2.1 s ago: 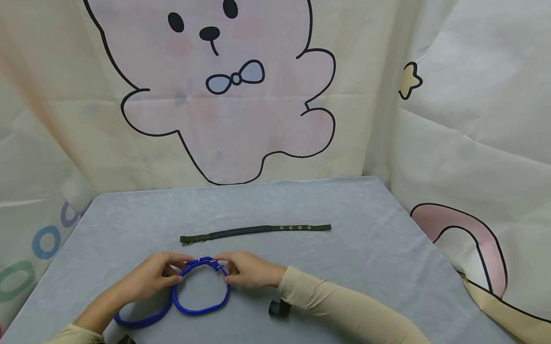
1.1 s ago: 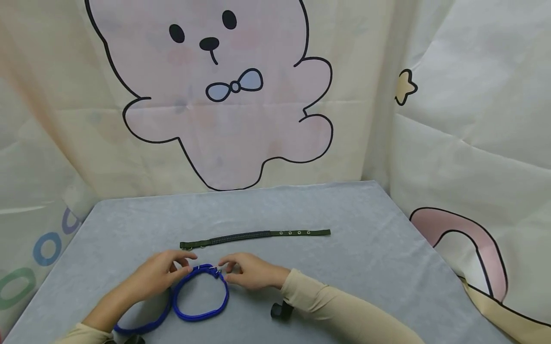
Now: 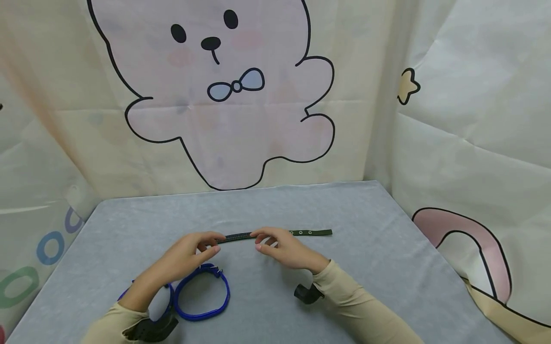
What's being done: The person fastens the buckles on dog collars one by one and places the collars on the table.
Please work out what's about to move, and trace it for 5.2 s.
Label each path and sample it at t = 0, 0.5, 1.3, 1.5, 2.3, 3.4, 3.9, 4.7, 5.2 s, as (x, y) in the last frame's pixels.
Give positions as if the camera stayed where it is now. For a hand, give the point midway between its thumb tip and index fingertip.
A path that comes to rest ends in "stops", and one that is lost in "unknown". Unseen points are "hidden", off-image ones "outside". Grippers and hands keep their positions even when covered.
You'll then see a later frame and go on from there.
left hand: (227, 244) (246, 235) (227, 224) (215, 220) (201, 235) (190, 242) (197, 216) (211, 220) (212, 216)
right hand: (255, 243) (266, 233) (288, 217) (297, 211) (315, 228) (327, 228) (317, 209) (300, 214) (291, 219)

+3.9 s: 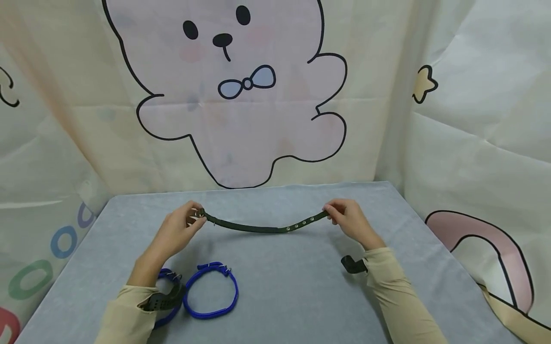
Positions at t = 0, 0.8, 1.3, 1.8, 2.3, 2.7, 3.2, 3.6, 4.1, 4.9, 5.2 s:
dark green dog collar: (263, 229) (266, 243) (261, 243) (259, 251) (259, 250) (261, 261) (261, 258) (260, 257) (261, 257) (261, 261) (262, 262)
left hand: (207, 215) (221, 219) (222, 215) (226, 211) (230, 215) (238, 219) (257, 230) (263, 236) (267, 239) (269, 250) (270, 252)
right hand: (327, 210) (311, 214) (301, 220) (295, 223) (290, 223) (283, 233) (272, 244) (270, 246) (270, 237) (265, 243) (265, 245)

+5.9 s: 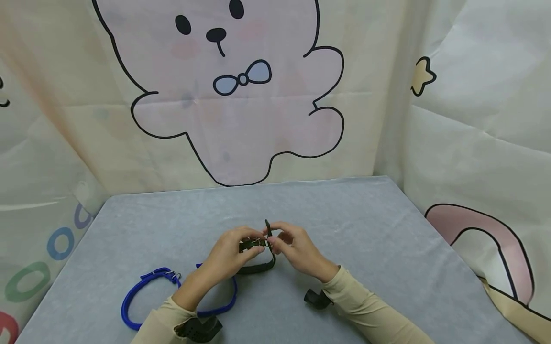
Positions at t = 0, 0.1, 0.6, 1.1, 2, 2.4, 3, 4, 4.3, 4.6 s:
left hand: (268, 245) (268, 243) (265, 240) (264, 236) (264, 238) (263, 236) (262, 236) (267, 241) stops
right hand: (268, 236) (270, 234) (273, 231) (277, 226) (271, 237) (270, 237) (269, 234) (264, 237) stops

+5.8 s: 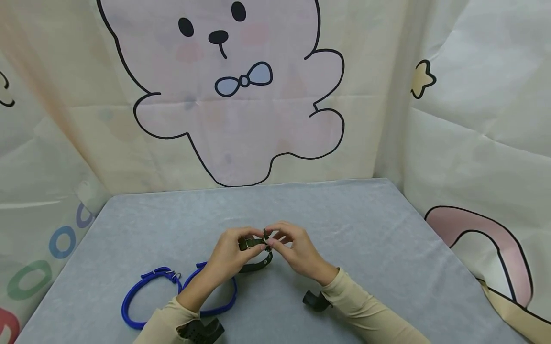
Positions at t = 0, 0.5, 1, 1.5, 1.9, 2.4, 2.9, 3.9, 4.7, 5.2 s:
right hand: (268, 238) (270, 233) (275, 228) (275, 227) (277, 224) (279, 223) (278, 223) (271, 232) (268, 239) (272, 234)

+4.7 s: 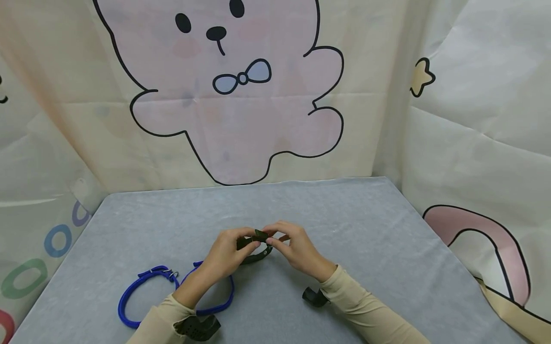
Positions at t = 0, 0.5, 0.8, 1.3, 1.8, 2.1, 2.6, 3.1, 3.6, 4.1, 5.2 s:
left hand: (265, 242) (264, 241) (262, 237) (262, 239) (262, 236) (261, 236) (261, 236) (263, 239) (263, 240) (262, 237) (250, 230)
right hand: (266, 238) (270, 233) (275, 225) (271, 231) (268, 234) (268, 234) (270, 236) (267, 240) (267, 238) (269, 235) (272, 226)

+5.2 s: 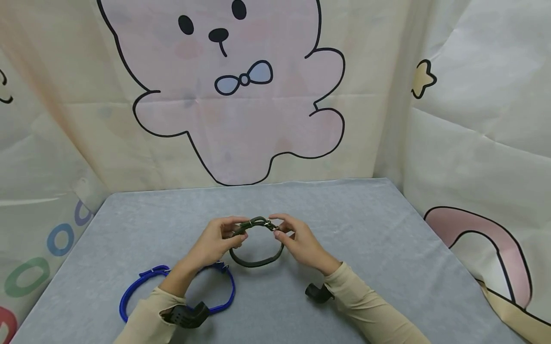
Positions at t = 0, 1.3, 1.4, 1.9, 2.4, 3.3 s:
dark green dog collar: (257, 243) (259, 260) (260, 263) (263, 275) (261, 277) (260, 280)
left hand: (251, 230) (248, 247) (249, 248) (252, 260) (251, 262) (248, 265)
right hand: (273, 226) (275, 244) (275, 246) (278, 260) (275, 262) (272, 263)

